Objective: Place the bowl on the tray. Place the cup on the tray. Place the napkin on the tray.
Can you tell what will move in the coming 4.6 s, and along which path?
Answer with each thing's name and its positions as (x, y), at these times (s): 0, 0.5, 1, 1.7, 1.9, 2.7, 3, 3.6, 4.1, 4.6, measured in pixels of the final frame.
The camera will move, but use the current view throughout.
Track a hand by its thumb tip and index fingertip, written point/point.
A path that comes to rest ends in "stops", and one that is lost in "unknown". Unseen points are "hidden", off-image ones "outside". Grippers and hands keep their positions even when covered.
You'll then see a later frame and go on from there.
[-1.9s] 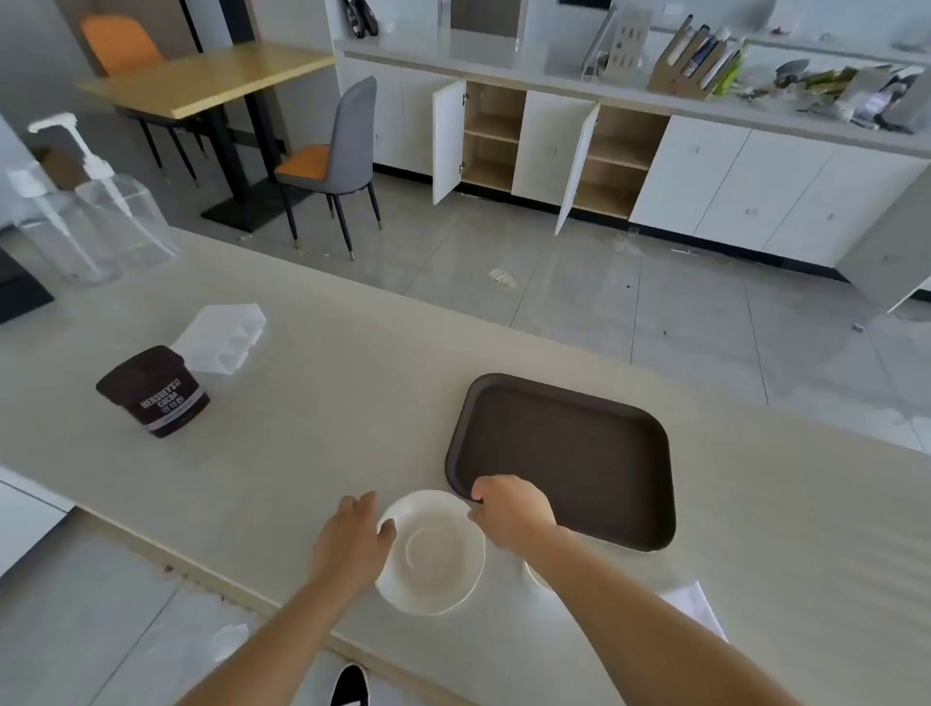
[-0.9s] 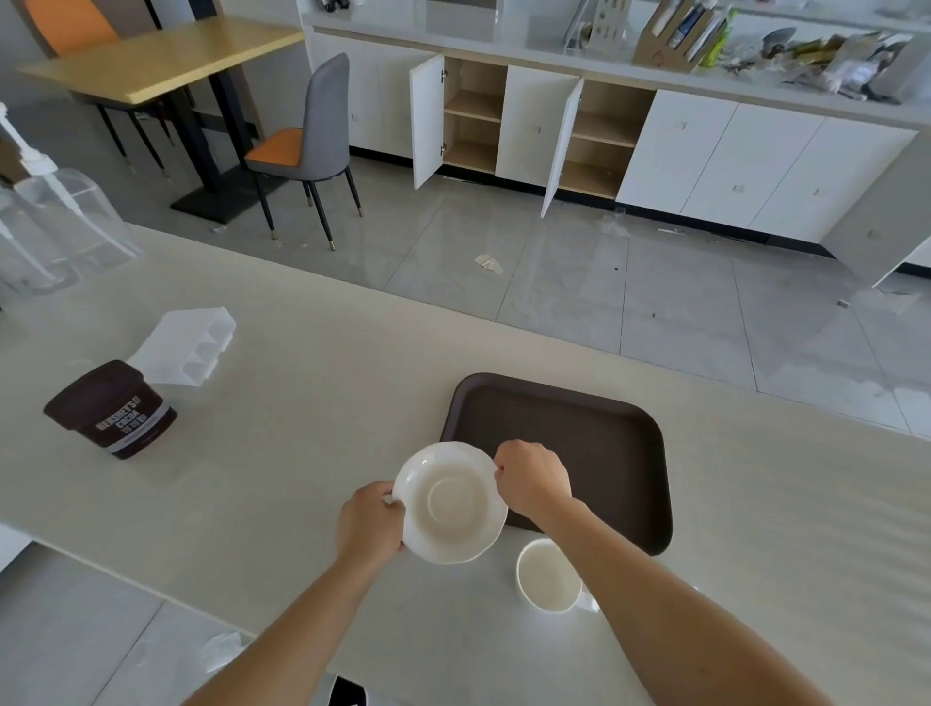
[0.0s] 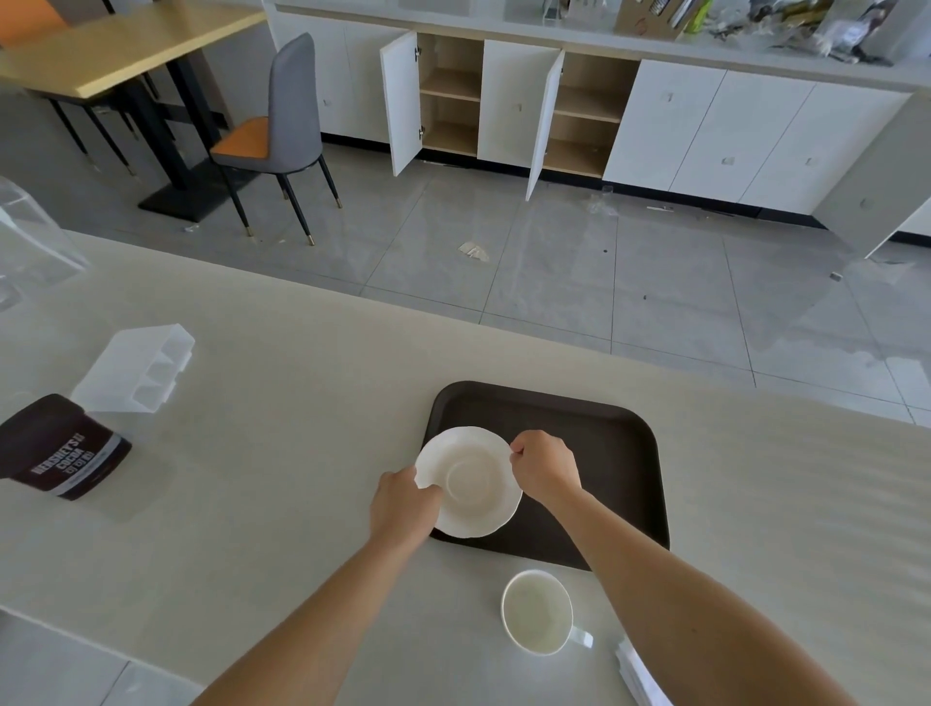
white cup with handle: (538, 611) (538, 611) (538, 611) (538, 613) (537, 610) (564, 493) stops
folded white napkin: (640, 674) (640, 674) (640, 674) (640, 674) (640, 674) (640, 674) (640, 674) (640, 674) (640, 674) (685, 700)
left hand: (428, 495)/(425, 496) (416, 509)/(416, 513) (395, 533)/(380, 497) stops
right hand: (528, 458)/(516, 460) (529, 460)/(520, 462) (556, 505)/(548, 499) (574, 650)/(573, 626) (579, 640)/(572, 624) (603, 507)/(598, 499) (601, 503)/(595, 491) (659, 534)/(651, 516) (683, 639)/(714, 618) (678, 641)/(702, 656)

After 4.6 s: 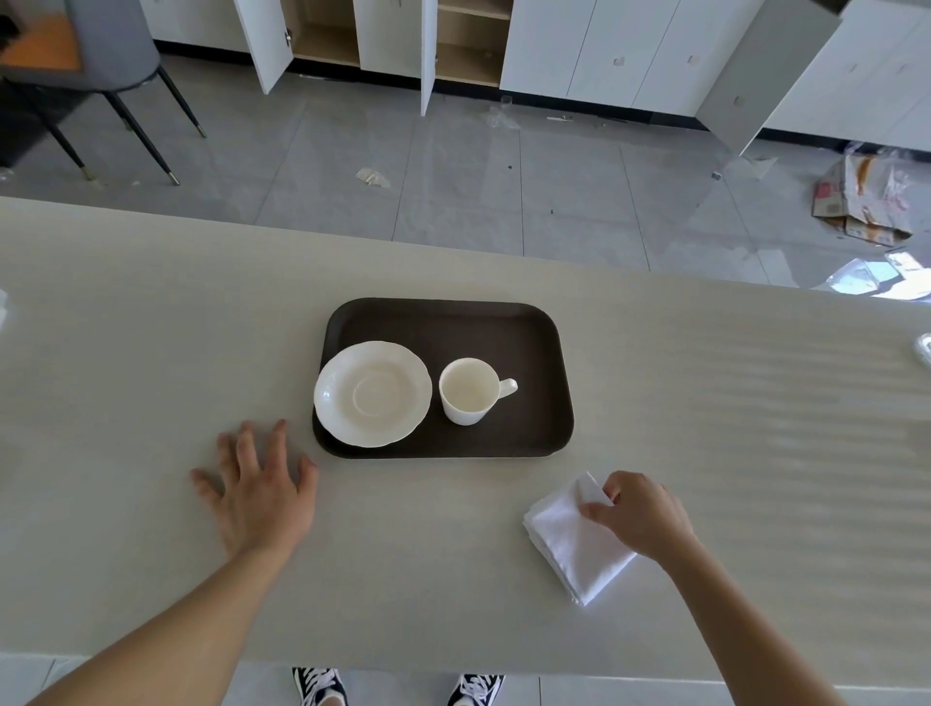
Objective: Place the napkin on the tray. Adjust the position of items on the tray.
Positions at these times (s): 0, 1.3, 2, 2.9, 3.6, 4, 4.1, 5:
white shallow bowl: (372, 393) (372, 393) (372, 393) (375, 389) (375, 344) (380, 338) stops
folded white napkin: (580, 537) (556, 383) (505, 367) stops
right hand: (585, 500)/(606, 507) (591, 389)/(615, 365) (449, 323)/(450, 317) (408, 347)/(403, 349) (424, 315)/(416, 315) (430, 317)/(423, 316) (430, 317)/(423, 316) (449, 305)/(439, 316)

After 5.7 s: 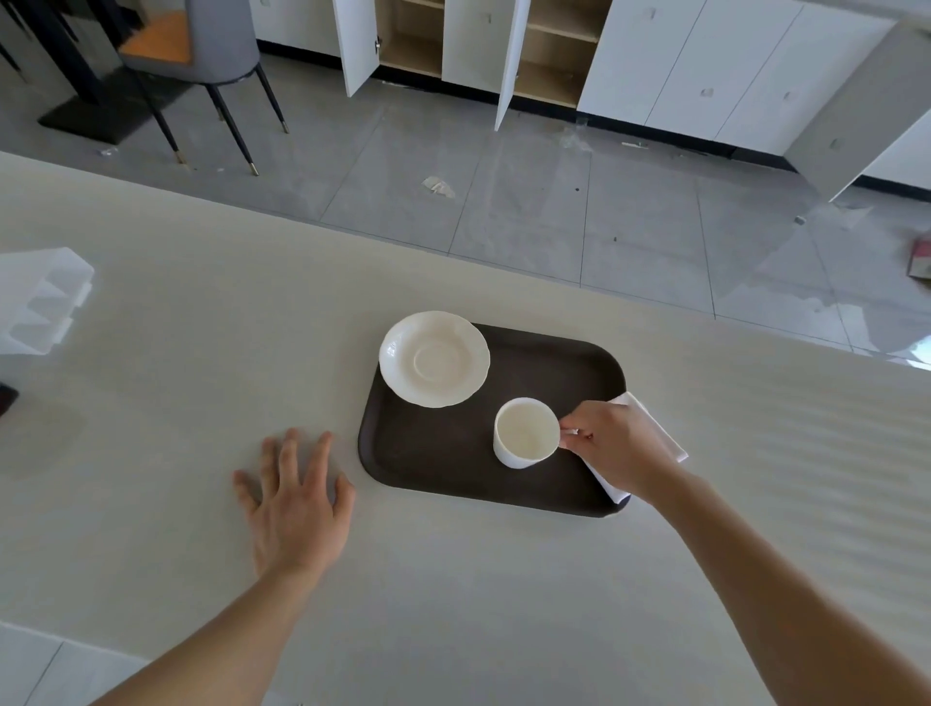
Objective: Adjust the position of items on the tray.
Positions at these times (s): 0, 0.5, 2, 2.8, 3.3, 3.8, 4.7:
white cup with handle: (525, 432) (529, 374) (526, 362) stops
folded white napkin: (637, 444) (637, 444) (637, 444) (637, 444) (637, 444) (623, 449) (596, 424)
left hand: (336, 482)/(321, 442) (334, 482)/(320, 443) (336, 482)/(321, 442) (336, 482)/(322, 443) (336, 481)/(321, 443) (335, 480)/(321, 441) (373, 446)/(358, 412)
right hand: (559, 434)/(558, 435) (559, 387)/(556, 397) (521, 386)/(528, 406) (542, 389)/(539, 405) (660, 415)/(674, 405) (644, 435)/(653, 448) (617, 410)/(623, 403)

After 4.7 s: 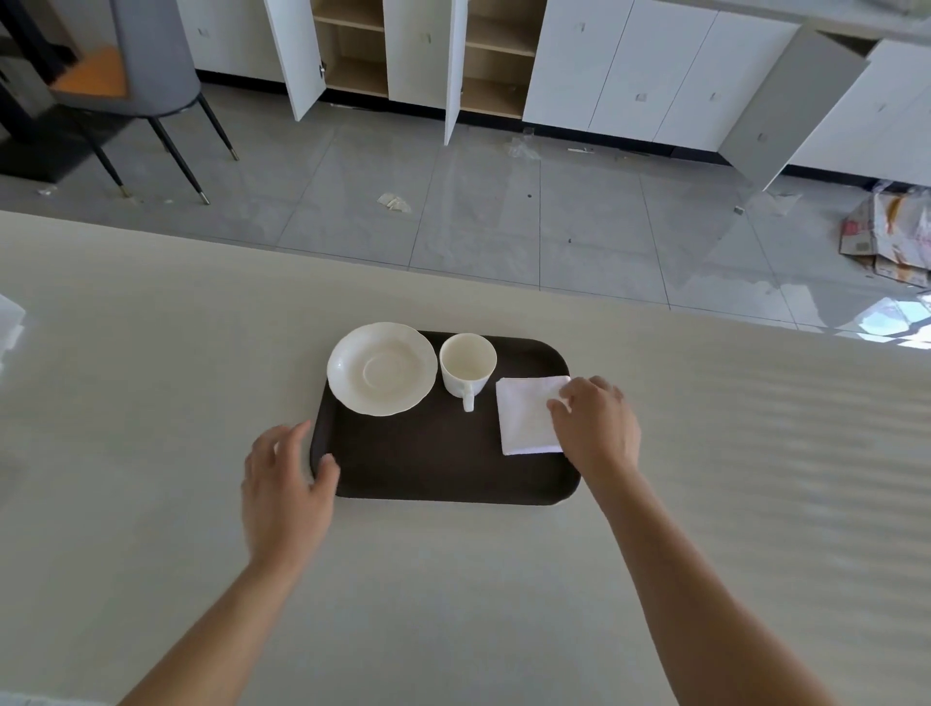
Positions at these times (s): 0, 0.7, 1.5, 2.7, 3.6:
folded white napkin: (534, 415) (548, 412) (535, 409) (529, 380) (525, 376)
left hand: (323, 460)/(306, 428) (372, 473)/(353, 437) (519, 439)/(503, 411) (512, 444)/(515, 411) (528, 460)/(529, 408)
right hand: (558, 401)/(564, 394) (468, 398)/(471, 407) (574, 437)/(577, 445) (558, 418)/(559, 408) (545, 394)/(557, 359)

